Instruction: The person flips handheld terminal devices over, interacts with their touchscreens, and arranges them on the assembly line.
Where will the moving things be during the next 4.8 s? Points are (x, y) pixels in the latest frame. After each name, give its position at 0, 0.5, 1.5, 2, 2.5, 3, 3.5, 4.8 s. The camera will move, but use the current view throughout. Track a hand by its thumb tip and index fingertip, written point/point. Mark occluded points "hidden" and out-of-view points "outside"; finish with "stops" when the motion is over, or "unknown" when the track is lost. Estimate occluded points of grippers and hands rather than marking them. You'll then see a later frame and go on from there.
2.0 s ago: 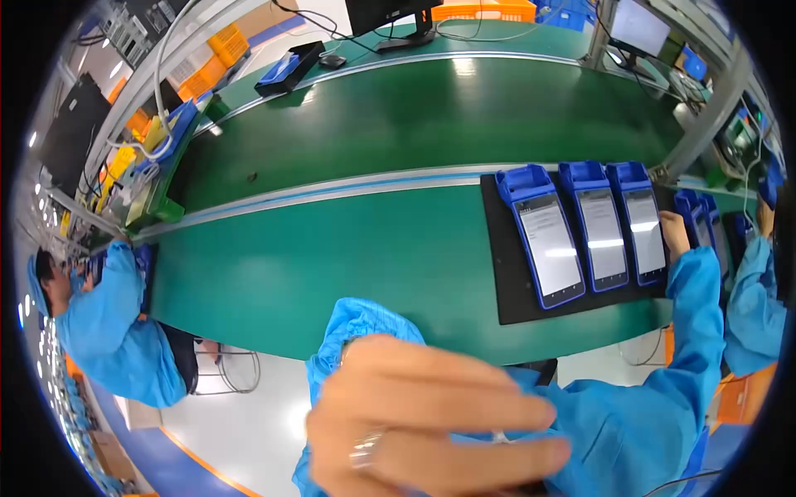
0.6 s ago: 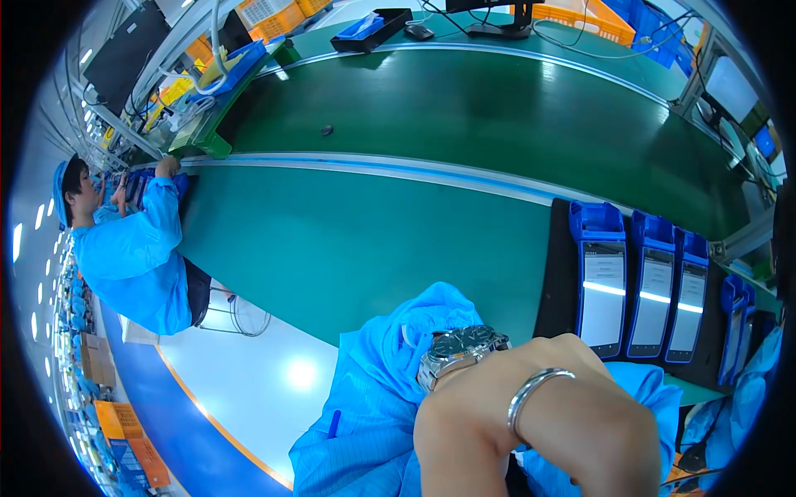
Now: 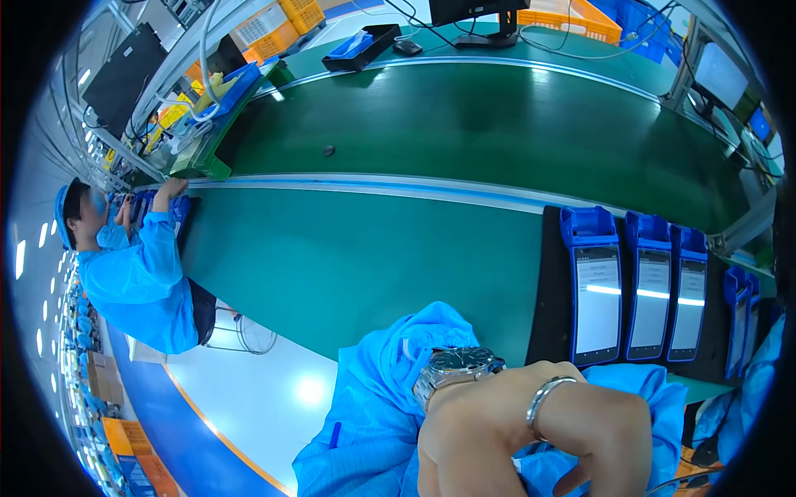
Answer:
blue handheld terminal: hidden hidden (221, 221) (221, 221) (221, 221) (221, 221) (221, 221) (405, 285)
blue handheld terminal: hidden hidden (240, 223) (240, 223) (240, 223) (240, 223) (240, 223) (432, 278)
blue handheld terminal: hidden hidden (263, 227) (263, 227) (263, 227) (263, 227) (263, 227) (480, 276)
black foam mat: hidden hidden (256, 235) (256, 235) (256, 235) (253, 230) (251, 229) (453, 283)
left hand: outside (570, 495)/(558, 474) (516, 209)/(478, 184) outside (280, 314)/(274, 315) (269, 269)/(264, 263) (259, 260)/(250, 250) (527, 320)/(520, 320)
right hand: (501, 429)/(498, 421) (499, 430)/(488, 420) (494, 428)/(484, 418) (498, 426)/(486, 417) (498, 425)/(490, 420) (493, 424)/(487, 419) stops

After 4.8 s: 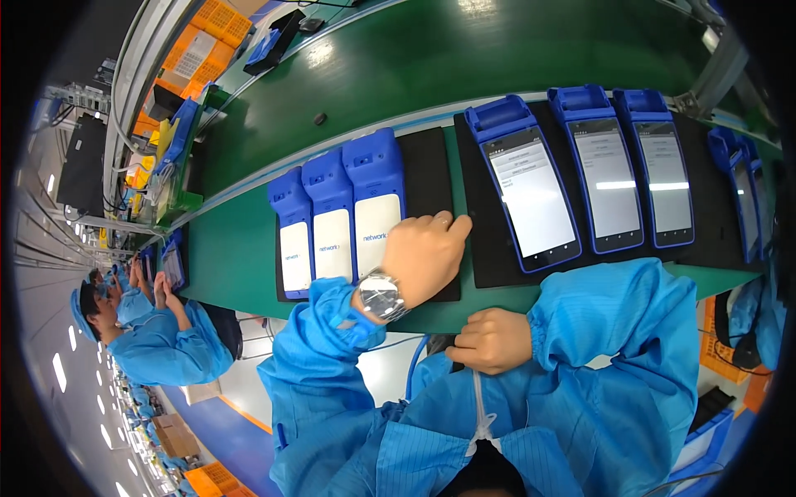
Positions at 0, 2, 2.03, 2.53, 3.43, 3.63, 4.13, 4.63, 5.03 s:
left hand: (462, 236)/(451, 237) (306, 247)/(289, 218) (318, 249)/(302, 217) (353, 239)/(324, 201) (287, 226)/(292, 205) (271, 274)/(261, 249) (274, 285)/(271, 262) (285, 292)/(273, 257) unknown

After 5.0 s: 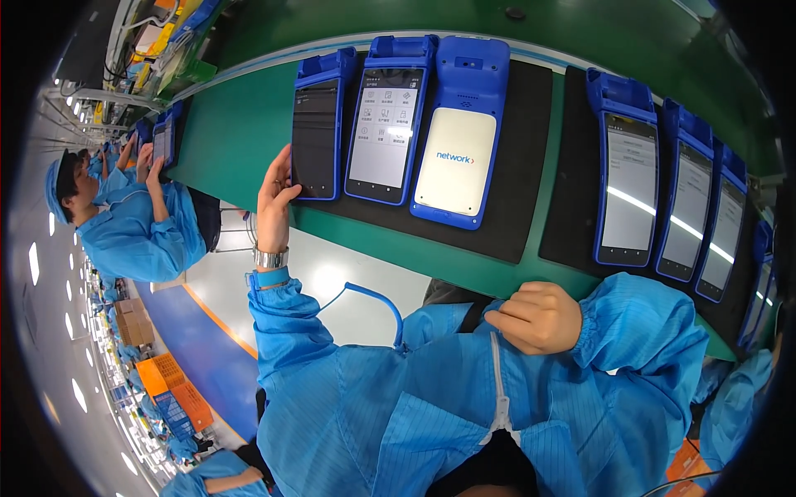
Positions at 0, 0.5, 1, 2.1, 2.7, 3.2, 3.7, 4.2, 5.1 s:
blue handheld terminal: (460, 133) (460, 133) (460, 133) (460, 133) (460, 133) (477, 128) (491, 144) stops

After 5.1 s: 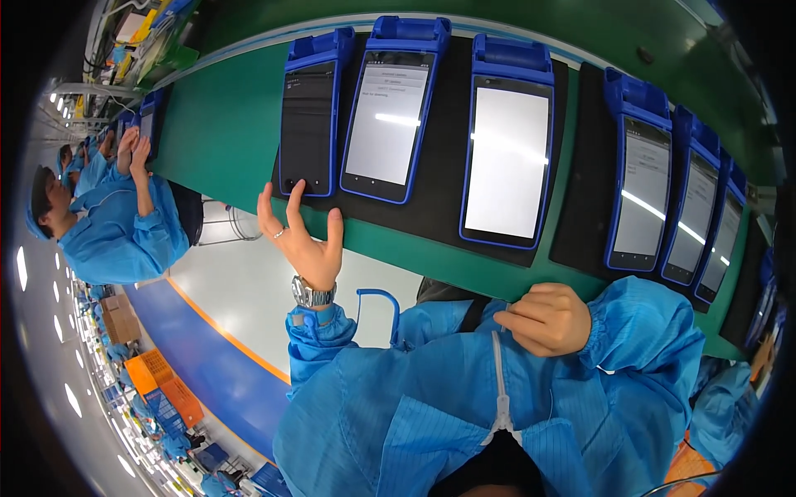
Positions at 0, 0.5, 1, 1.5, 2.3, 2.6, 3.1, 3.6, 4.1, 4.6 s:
left hand: (334, 209)/(295, 182) (336, 210)/(302, 183) (333, 205)/(295, 171) (335, 217)/(312, 191) (332, 189)/(296, 156) (323, 196)/(299, 162) (335, 195)/(299, 159) (314, 198)/(291, 161) (317, 177)/(289, 156) (315, 199)/(291, 162)
right hand: (511, 323)/(501, 317) (513, 323)/(501, 317) (509, 323)/(503, 317) (521, 321)/(508, 313) (569, 318)/(556, 311) (568, 319)/(554, 312) (567, 321)/(551, 317) (561, 323)/(546, 319) (561, 323)/(545, 318) (556, 327)/(539, 320)

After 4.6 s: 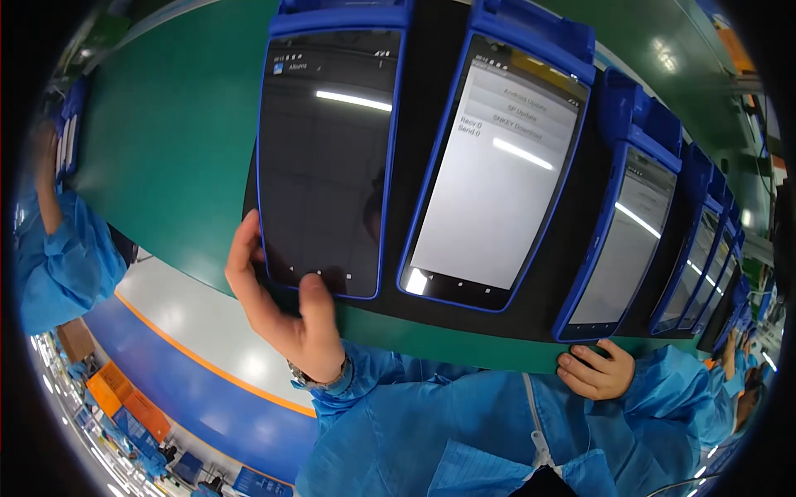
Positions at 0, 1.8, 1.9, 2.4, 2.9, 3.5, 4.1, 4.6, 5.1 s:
blue handheld terminal: (330, 143) (330, 143) (280, 113) (296, 130) (391, 147) (433, 160) stops
blue handheld terminal: (498, 162) (498, 162) (459, 128) (474, 139) (547, 177) (566, 186) stops
blue handheld terminal: (624, 217) (624, 217) (595, 208) (607, 221) (642, 240) stops
black foam mat: (485, 180) (485, 180) (477, 156) (499, 168) (543, 198) (549, 202) stops
left hand: (305, 282)/(252, 215) (194, 118)/(227, 91) (183, 92)/(214, 70) (181, 107)/(214, 73) (302, 99)/(315, 56) (375, 288)/(334, 132) (371, 251)/(326, 106) (367, 201)/(350, 89) (372, 206)/(333, 79)
right hand: (571, 371)/(558, 370) (599, 370)/(599, 357) (634, 359)/(637, 348) (687, 347)/(698, 339) (669, 346)/(680, 347) (537, 400)/(535, 397) (531, 381)/(530, 376) stops

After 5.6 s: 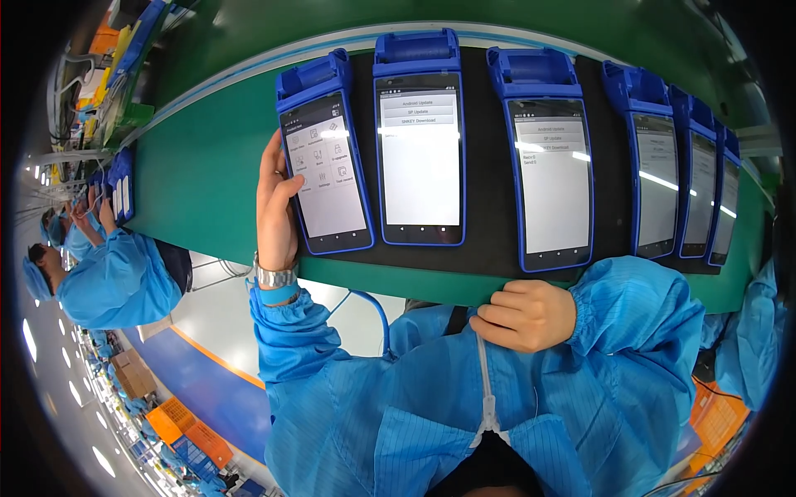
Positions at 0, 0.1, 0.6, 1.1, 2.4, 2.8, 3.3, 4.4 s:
blue handheld terminal: (126, 184) (126, 184) (126, 184) (126, 184) (222, 136) (202, 140) (209, 132) (206, 127)
blue handheld terminal: (119, 186) (119, 186) (119, 186) (119, 186) (119, 186) (119, 186) (119, 186) (188, 143)
blue handheld terminal: (114, 190) (114, 190) (114, 190) (114, 190) (114, 190) (114, 190) (114, 190) (169, 155)
left hand: (298, 173)/(280, 129) (307, 165)/(292, 129) (280, 151)/(280, 117) (274, 142)/(276, 110) (236, 159)/(203, 135) (174, 154)/(205, 136) (228, 163)/(191, 143) (230, 159)/(238, 130)

